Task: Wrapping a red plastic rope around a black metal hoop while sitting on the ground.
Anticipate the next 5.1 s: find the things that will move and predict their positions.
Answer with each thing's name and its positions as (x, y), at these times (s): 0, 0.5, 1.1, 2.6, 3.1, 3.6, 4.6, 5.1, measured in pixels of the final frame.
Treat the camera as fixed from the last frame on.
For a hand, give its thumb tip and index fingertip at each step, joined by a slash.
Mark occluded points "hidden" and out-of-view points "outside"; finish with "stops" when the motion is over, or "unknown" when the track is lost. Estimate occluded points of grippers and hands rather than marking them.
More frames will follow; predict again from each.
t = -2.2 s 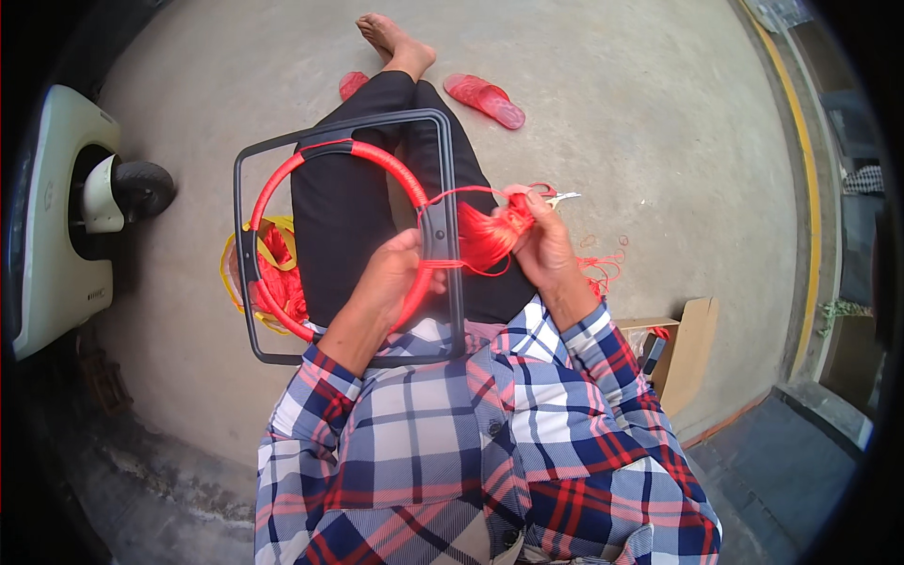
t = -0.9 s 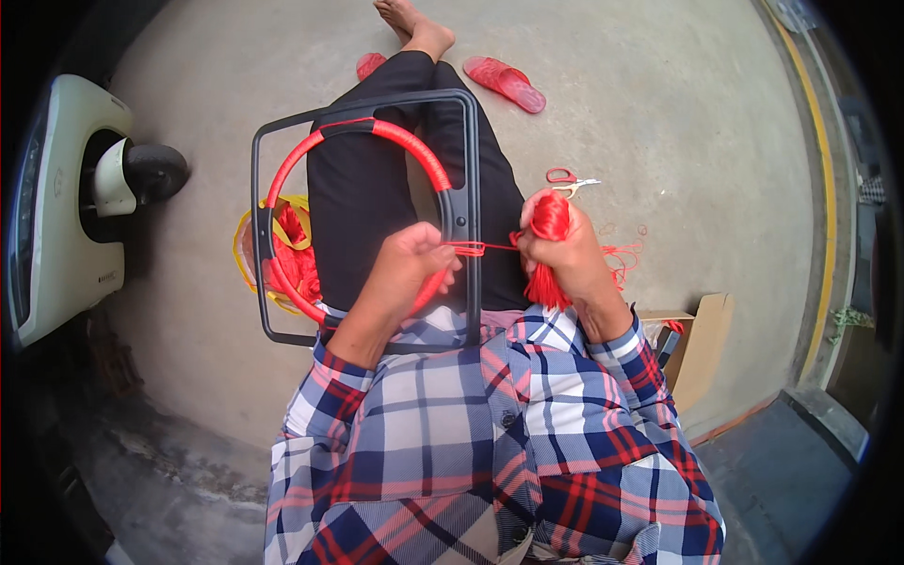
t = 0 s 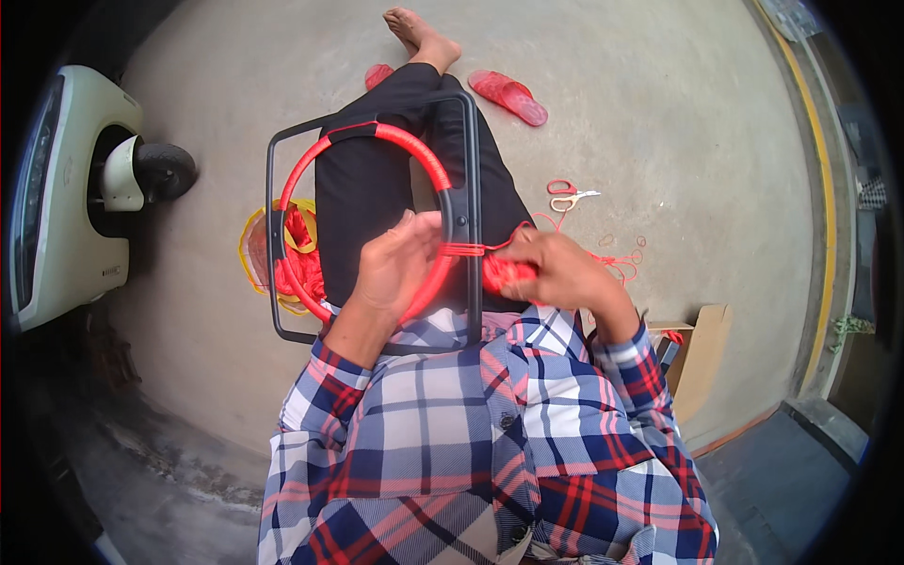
black metal frame with red-wrapped hoop: (369, 226) (379, 206) (397, 181) (389, 171) (405, 194) (403, 202) stops
bundle of red plastic rope: (506, 271) (427, 220) (431, 201) (539, 278) (535, 268) (557, 263) (554, 272) (573, 264)
left hand: (403, 204)/(455, 213) (438, 222)/(442, 207) (440, 154)/(432, 135) (441, 47)/(441, 39) (469, 220)/(485, 206) (471, 230)/(494, 221) (474, 256)/(493, 250) (484, 238)/(503, 225)
right hand: (515, 283)/(501, 258) (499, 200)/(526, 132) (431, 224)/(433, 184) (511, 273)/(519, 271) (508, 275)/(510, 272) (526, 245)/(532, 254) (526, 261)/(532, 261) (546, 244)/(551, 244)

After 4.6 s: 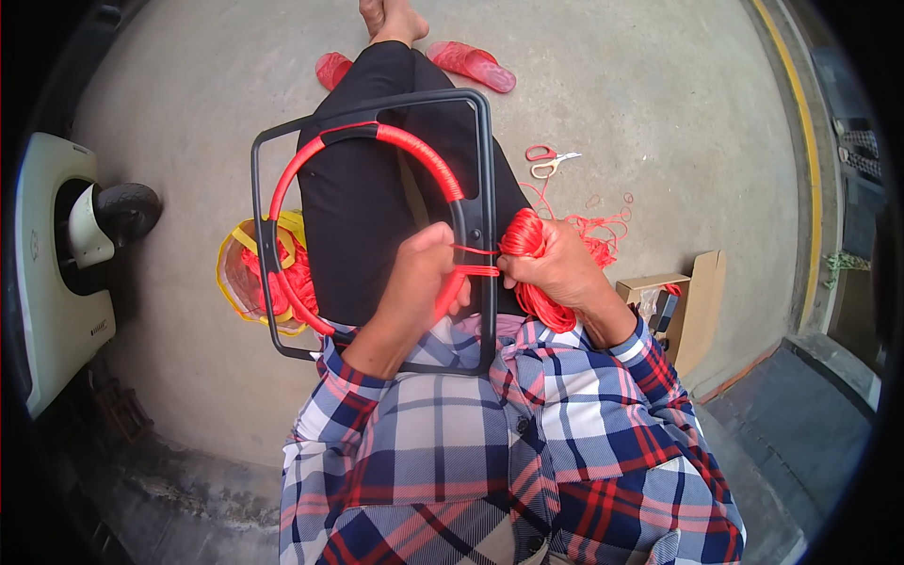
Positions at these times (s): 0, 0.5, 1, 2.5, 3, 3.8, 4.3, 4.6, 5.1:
black metal frame with red-wrapped hoop: (367, 232) (365, 228) (367, 230) (351, 175) (346, 165) (377, 174) (364, 189) (364, 204) (356, 212)
bundle of red plastic rope: (533, 268) (551, 258) (566, 284) (552, 167) (422, 174) (435, 187) (443, 194) (549, 207) (521, 232)
left hand: (447, 263)/(465, 252) (453, 246)/(472, 226) (443, 254)/(460, 242) outside outside unknown
right hand: (501, 261)/(508, 260) (520, 242)/(525, 240) (537, 286)/(549, 279) (541, 160)/(545, 139) (442, 184)/(451, 154) (444, 224)/(451, 196) (445, 222)/(457, 201) (607, 217)/(588, 178) (515, 231)/(501, 213)

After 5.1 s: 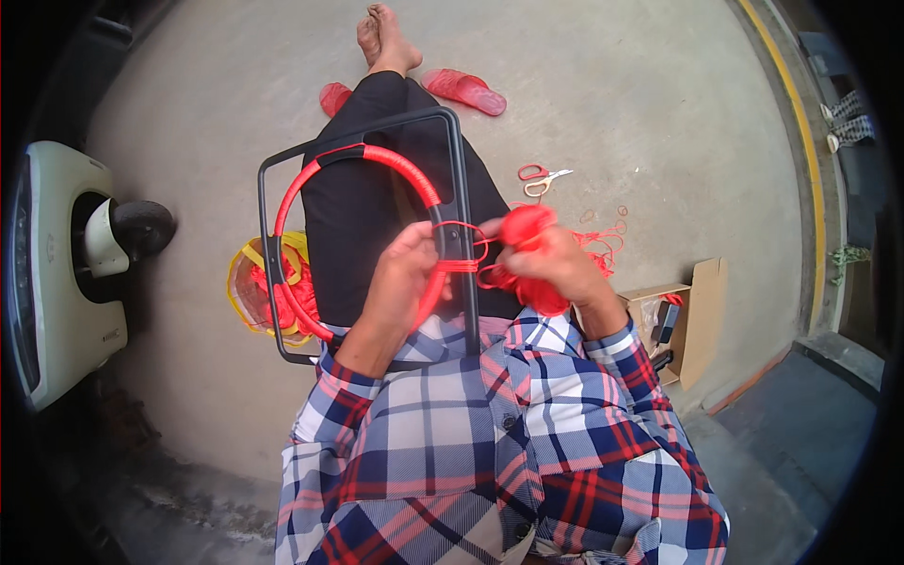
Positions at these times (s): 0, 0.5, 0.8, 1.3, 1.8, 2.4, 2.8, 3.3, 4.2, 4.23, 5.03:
bundle of red plastic rope: (533, 258) (572, 267) (672, 245) (561, 297) (507, 265) (474, 271) (421, 242) (611, 228) (562, 253) (562, 254) (617, 232)
left hand: (434, 251)/(450, 227) (444, 265)/(438, 265) (435, 245)/(448, 246) (407, 221)/(453, 222) (436, 247)/(454, 235) (439, 253)/(462, 249) (417, 248)/(412, 227) (420, 245)/(430, 213) (421, 253)/(437, 248) (421, 252)/(436, 248) (424, 261)/(435, 263)
right hand: (527, 258)/(511, 239) (564, 265)/(565, 258) (686, 215)/(684, 209) (568, 298)/(552, 263) (500, 220)/(500, 156) (457, 238)/(479, 145) (437, 262)/(412, 213) (595, 202)/(597, 207) (575, 207)/(573, 217) (567, 210)/(567, 220) (610, 200)/(611, 208)

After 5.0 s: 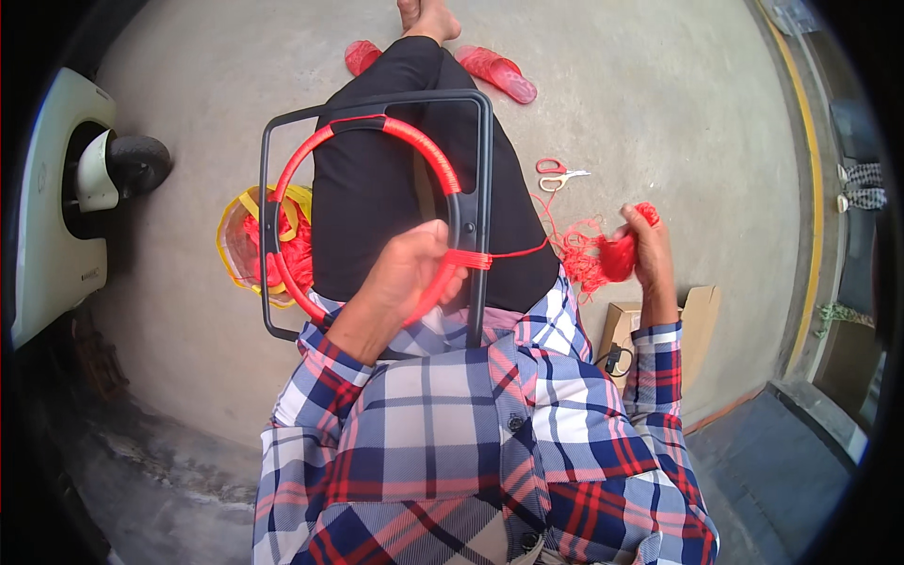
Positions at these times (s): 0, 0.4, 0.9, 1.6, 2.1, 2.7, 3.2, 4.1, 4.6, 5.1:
bundle of red plastic rope: (626, 244) (490, 192) (415, 199) (566, 291) (535, 266) (697, 239) (547, 286) (545, 188) (682, 245) (596, 263)
left hand: (437, 241)/(448, 246) (416, 218)/(430, 187) (457, 249)/(470, 225) (456, 225)/(472, 206) (456, 250)/(453, 230) (430, 228)/(443, 230) (414, 199)/(456, 208) (404, 219)/(413, 202) (437, 217)/(462, 195) (439, 225)/(465, 220)
right hand: (625, 212)/(624, 220) (434, 242)/(412, 210) (474, 252)/(484, 217) (607, 254)/(561, 220) (509, 254)/(516, 234) (705, 206)/(706, 200) (540, 304)/(529, 266) (556, 170)/(543, 154) (704, 219)/(694, 210) (583, 242)/(584, 242)

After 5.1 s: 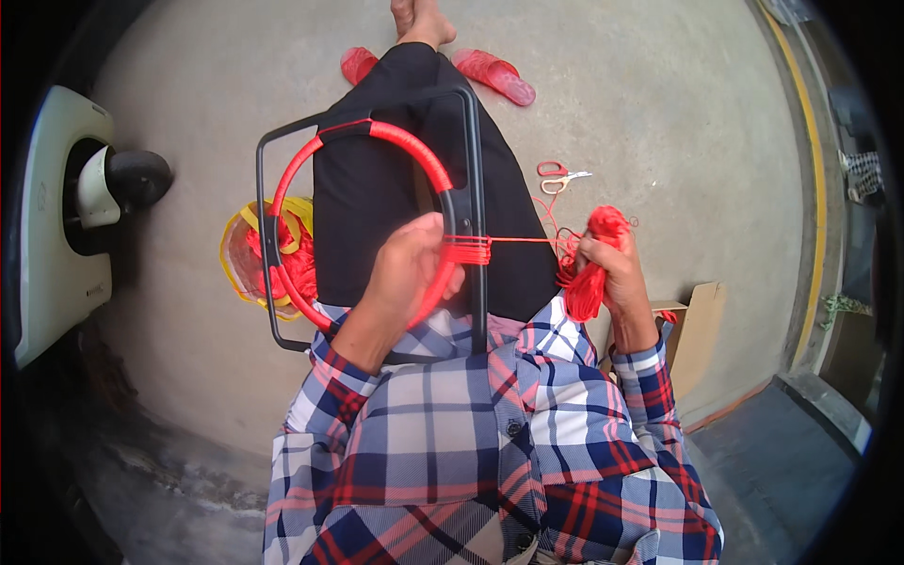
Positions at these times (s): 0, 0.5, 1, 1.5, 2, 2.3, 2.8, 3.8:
bundle of red plastic rope: (593, 264) (581, 280) (431, 225) (438, 211) (693, 248) (530, 243) (694, 230) (502, 265)
left hand: (437, 233)/(463, 226) (439, 244)/(444, 247) (421, 228)/(420, 193) (451, 245)/(461, 225) (443, 231)/(456, 212) (454, 246)/(450, 235) (442, 232)/(457, 221) (436, 218)/(457, 214)
right hand: (580, 244)/(581, 244) (568, 260)/(572, 259) (451, 234)/(436, 211) (487, 237)/(493, 203) (712, 235)/(691, 203) (504, 244)/(505, 213) (722, 198)/(712, 184) (487, 233)/(472, 171)

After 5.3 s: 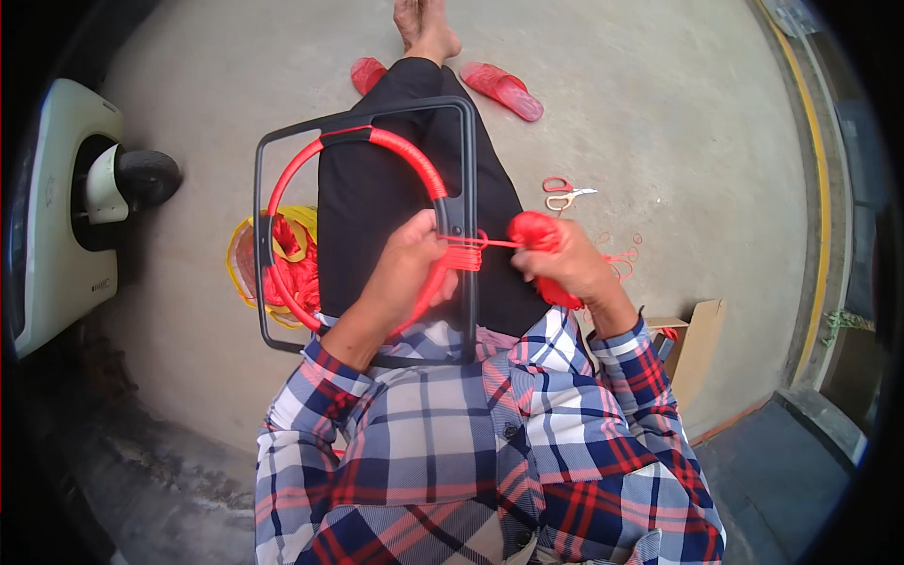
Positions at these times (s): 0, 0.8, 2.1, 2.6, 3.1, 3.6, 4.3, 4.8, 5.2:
bundle of red plastic rope: (544, 257) (554, 278) (407, 221) (691, 291) (534, 258) (721, 238) (499, 279) (438, 221) (532, 266)
left hand: (441, 241)/(462, 224) (434, 261)/(435, 266) (454, 261)/(461, 234) (439, 231)/(455, 217) (450, 260)/(449, 250) (442, 243)/(452, 237) (431, 227)/(458, 223) (408, 233)/(412, 217) (415, 223)/(432, 221)
right hand: (513, 265)/(511, 259) (546, 263)/(550, 267) (461, 269)/(462, 234) (716, 265)/(688, 246) (517, 248)/(520, 233) (737, 215)/(734, 207) (482, 267)/(460, 194) (442, 240)/(439, 198) (543, 256)/(563, 256)

